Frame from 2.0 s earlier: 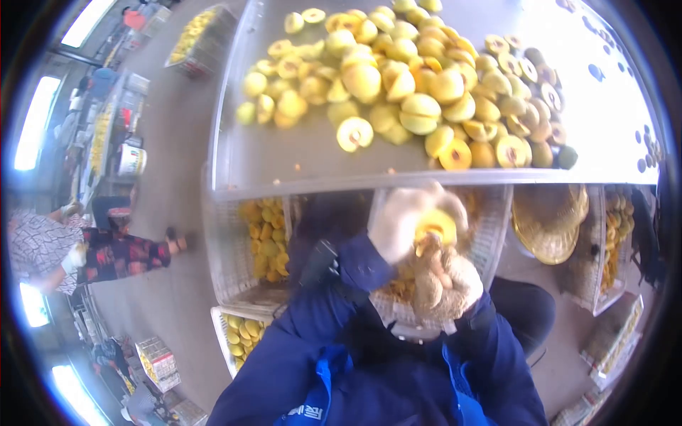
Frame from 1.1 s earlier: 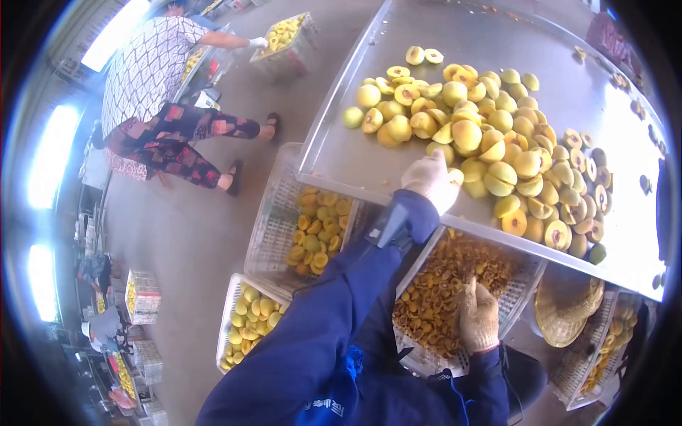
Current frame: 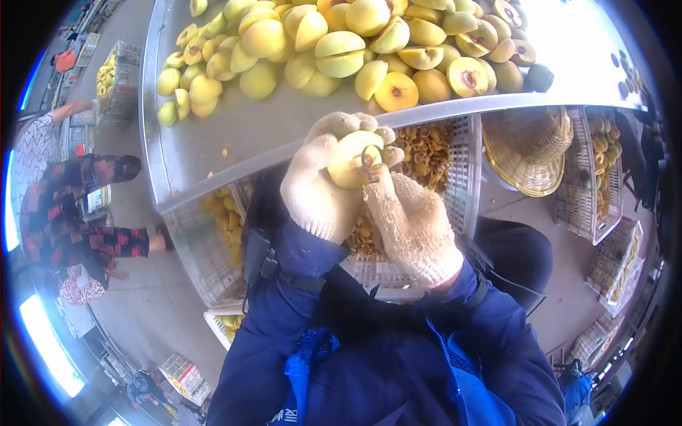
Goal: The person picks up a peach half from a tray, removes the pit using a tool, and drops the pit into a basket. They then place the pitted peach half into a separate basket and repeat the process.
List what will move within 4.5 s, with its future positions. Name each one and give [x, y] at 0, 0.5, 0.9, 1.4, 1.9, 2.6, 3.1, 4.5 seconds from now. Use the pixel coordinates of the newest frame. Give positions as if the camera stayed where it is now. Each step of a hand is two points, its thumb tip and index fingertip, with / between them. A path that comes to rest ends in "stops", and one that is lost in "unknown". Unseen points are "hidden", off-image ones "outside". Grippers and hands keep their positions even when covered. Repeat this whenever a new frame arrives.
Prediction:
metal loop pitting tool: [372, 161] [368, 171] [368, 169] [358, 176] [362, 199] [381, 206] [367, 181] [406, 170]
yellow peach half: [355, 159] [358, 164] [358, 163] [358, 169] [375, 187] [218, 214] hidden hidden
yellow peach half: [259, 81] [259, 81] [259, 81] [259, 81] [259, 81] [259, 81] [253, 109] [343, 174]
left hand: [317, 146]/[354, 118] [328, 145]/[368, 125] [332, 151]/[364, 127] [322, 139]/[366, 140] [380, 154]/[389, 184] [211, 172]/[211, 160] [233, 100]/[257, 81] [304, 170]/[343, 128]
right hand: [369, 199]/[364, 195] [366, 221]/[358, 178] [364, 192]/[358, 196] [366, 197]/[362, 241] [377, 208]/[363, 252] [388, 214]/[382, 252] [370, 202]/[362, 226] [368, 200]/[388, 171]

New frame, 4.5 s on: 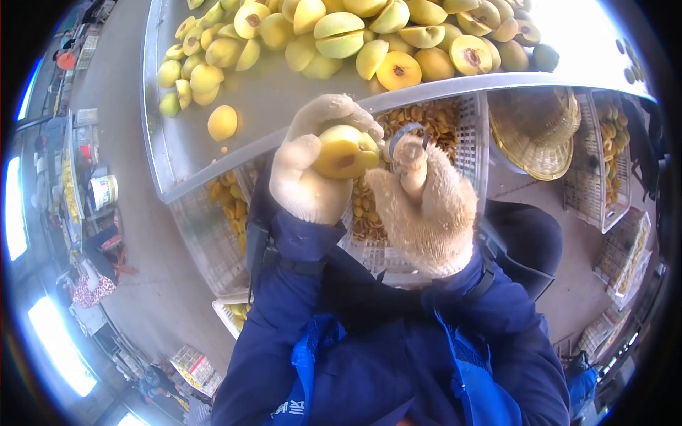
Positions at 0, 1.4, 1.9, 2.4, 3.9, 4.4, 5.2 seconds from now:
metal loop pitting tool: [409, 145] [365, 158] [360, 161] [366, 166] [377, 202] [340, 187] [336, 167]
yellow peach half: [345, 152] [354, 153] [356, 156] [367, 150] [241, 190] hidden hidden
yellow peach half: [222, 122] [222, 122] [222, 122] [222, 122] [222, 122] [218, 133] [333, 159]
left hand: [304, 147]/[343, 104] [314, 142]/[343, 110] [326, 147]/[352, 122] [352, 146]/[366, 131] [232, 164]/[242, 159] [186, 125]/[225, 103] [300, 142]/[332, 127]
right hand: [370, 177]/[390, 146] [362, 201]/[353, 160] [363, 201]/[348, 163] [365, 171]/[358, 213] [381, 205]/[380, 248] [347, 203]/[349, 237] [341, 190]/[336, 204]

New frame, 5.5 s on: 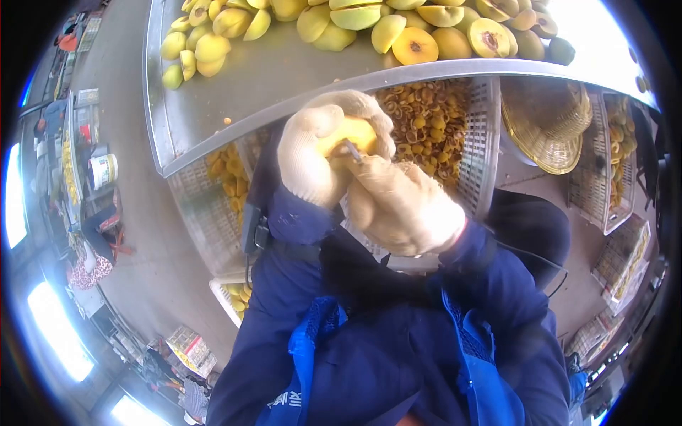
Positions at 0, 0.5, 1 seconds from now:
metal loop pitting tool: [353, 151] [374, 182] [381, 203]
yellow peach half: [347, 137] [365, 155] hidden
peach pit with flesh: [346, 147] [386, 158] [424, 170]
left hand: [322, 114]/[364, 112] [367, 150]/[390, 147] [360, 148]/[390, 142]
right hand: [370, 170]/[363, 217] [396, 179]/[358, 199] [406, 198]/[386, 241]

